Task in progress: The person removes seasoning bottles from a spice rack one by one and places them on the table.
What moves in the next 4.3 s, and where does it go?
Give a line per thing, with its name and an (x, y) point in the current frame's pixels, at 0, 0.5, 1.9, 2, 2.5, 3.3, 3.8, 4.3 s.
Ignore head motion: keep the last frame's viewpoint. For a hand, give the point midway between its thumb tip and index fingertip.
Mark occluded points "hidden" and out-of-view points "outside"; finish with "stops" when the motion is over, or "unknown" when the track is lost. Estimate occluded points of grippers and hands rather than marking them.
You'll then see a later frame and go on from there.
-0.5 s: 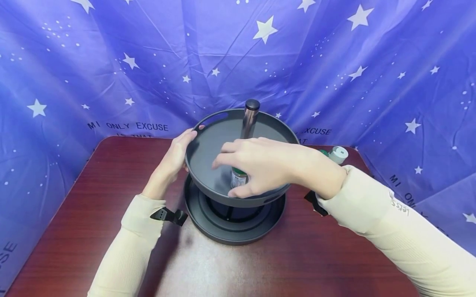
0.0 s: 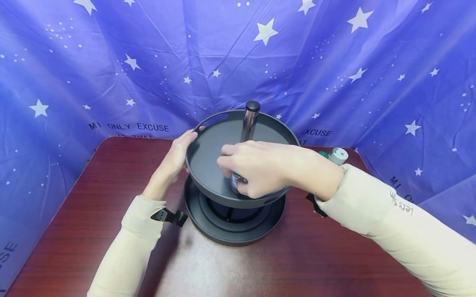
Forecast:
green-capped seasoning bottle: (239, 177) (242, 175) (306, 140) (311, 137) (332, 132) (335, 139) (337, 143) (345, 153)
right hand: (243, 179) (245, 177) (307, 138) (312, 135) (335, 125) (340, 135) (345, 140) (354, 149)

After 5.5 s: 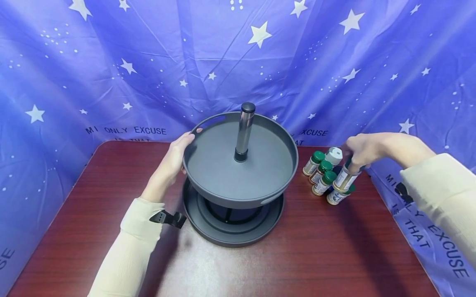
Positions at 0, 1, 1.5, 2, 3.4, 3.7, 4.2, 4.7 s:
green-capped seasoning bottle: (348, 174) (340, 190) (335, 191) (330, 192) (327, 195) (328, 196) (328, 197) hidden
right hand: (359, 169) (349, 184) unknown

